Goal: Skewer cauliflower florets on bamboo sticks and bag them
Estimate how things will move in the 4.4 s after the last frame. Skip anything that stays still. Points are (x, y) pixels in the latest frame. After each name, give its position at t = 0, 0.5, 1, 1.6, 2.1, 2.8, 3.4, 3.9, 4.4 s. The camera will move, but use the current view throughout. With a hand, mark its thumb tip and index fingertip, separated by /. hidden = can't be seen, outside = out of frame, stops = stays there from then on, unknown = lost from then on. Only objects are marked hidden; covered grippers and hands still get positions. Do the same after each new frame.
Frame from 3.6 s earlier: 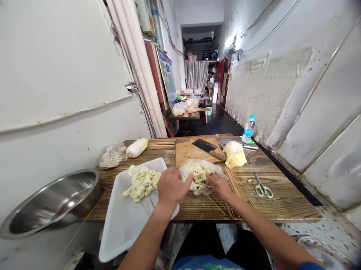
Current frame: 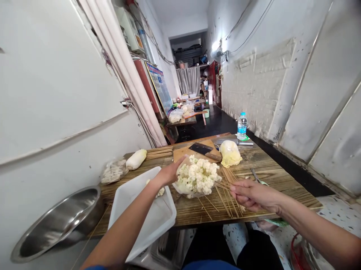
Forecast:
clear plastic bag of cauliflower: (193, 187) (190, 186) (186, 186) (183, 183) (186, 180) (182, 173) (185, 176) stops
large bunch of cauliflower skewers: (200, 176) (191, 179) (184, 176) (181, 178) (183, 178) (186, 178) hidden hidden hidden
left hand: (174, 175)/(184, 157) (169, 177)/(181, 158) (171, 174)/(178, 157) (163, 177)/(167, 173) (169, 179)/(172, 167) (185, 183)/(192, 175) (187, 186)/(189, 183) (180, 175)/(181, 167) (165, 162)/(169, 154)
right hand: (229, 187)/(236, 196) (215, 183)/(220, 186) (201, 180)/(207, 184) (197, 185)/(201, 187) unknown

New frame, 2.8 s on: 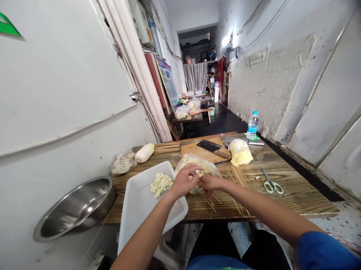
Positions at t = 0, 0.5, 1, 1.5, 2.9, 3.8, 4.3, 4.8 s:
clear plastic bag of cauliflower: (195, 169) (196, 172) (197, 171) (200, 170) (210, 173) (211, 174) (214, 175) (221, 177)
small bunch of cauliflower skewers: (161, 184) (161, 184) (161, 184) (161, 184) (158, 184) (131, 164) (204, 132) (221, 147)
left hand: (198, 178)/(205, 172) (198, 182)/(199, 179) (191, 170)/(192, 162) (177, 157)/(181, 149) (175, 193)/(168, 203) (131, 189)/(130, 191) (185, 148)/(184, 151) (196, 157)/(195, 161)
right hand: (197, 184)/(200, 188) (212, 174)/(212, 176) (213, 162)/(217, 163) (212, 134)/(217, 134) (226, 138)/(222, 139) (225, 141)/(227, 144) (231, 142)/(232, 143) (245, 147)/(245, 147)

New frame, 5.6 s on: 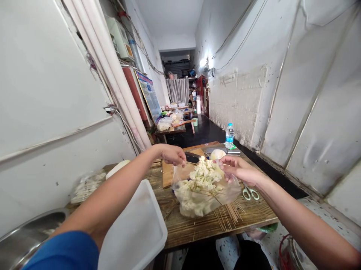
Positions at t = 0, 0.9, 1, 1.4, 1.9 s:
small bunch of cauliflower skewers: (206, 173) (208, 180) (207, 180) (208, 181) hidden
left hand: (187, 171)/(183, 169) (196, 169)/(194, 173) (194, 167)/(193, 169) (194, 175)/(193, 173) (205, 169)/(204, 169)
right hand: (217, 167)/(221, 167) (219, 160)/(222, 159) (219, 160)/(221, 159) (218, 162)/(216, 160) (217, 162)/(218, 163)

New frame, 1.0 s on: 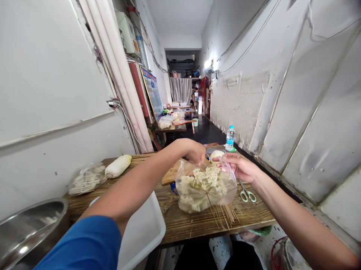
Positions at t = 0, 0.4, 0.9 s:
left hand: (196, 165)/(195, 167) (196, 172)/(196, 171) (208, 167)/(207, 167)

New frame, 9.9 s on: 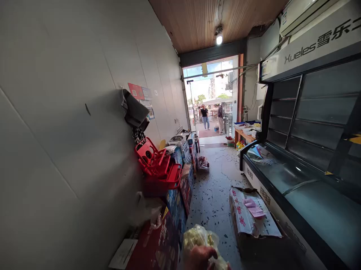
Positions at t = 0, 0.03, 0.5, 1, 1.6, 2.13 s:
clear plastic bag of cauliflower: (202, 244) (200, 237) (204, 181) (200, 140) (178, 128) (174, 135)
left hand: (210, 269)/(217, 260) (209, 262)/(216, 253) (211, 194)/(213, 194) (199, 143)/(200, 144) (175, 128)/(176, 128) (168, 138)/(169, 138)

